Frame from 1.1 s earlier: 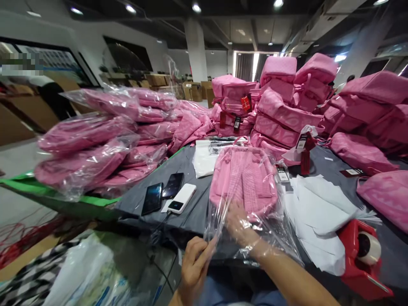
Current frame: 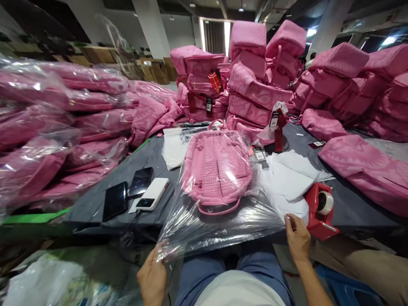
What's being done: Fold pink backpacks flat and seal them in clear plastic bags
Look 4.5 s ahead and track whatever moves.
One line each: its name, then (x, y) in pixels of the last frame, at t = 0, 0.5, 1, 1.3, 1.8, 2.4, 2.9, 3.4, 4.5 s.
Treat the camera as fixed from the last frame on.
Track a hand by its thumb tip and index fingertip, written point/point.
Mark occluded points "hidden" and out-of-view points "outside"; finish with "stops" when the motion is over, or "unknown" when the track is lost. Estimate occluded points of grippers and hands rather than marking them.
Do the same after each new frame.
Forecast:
clear plastic bag: (218, 190) (220, 195) (227, 189) (221, 189) (220, 187) (219, 184) (220, 181) (221, 180) (219, 177)
right hand: (284, 218)/(283, 214) (292, 238)/(295, 240) (280, 215)/(284, 225) (278, 211)/(280, 219) (289, 231)/(279, 228) (288, 197)/(283, 203) (282, 193)/(277, 200) (284, 193)/(278, 200) (340, 223)/(339, 231)

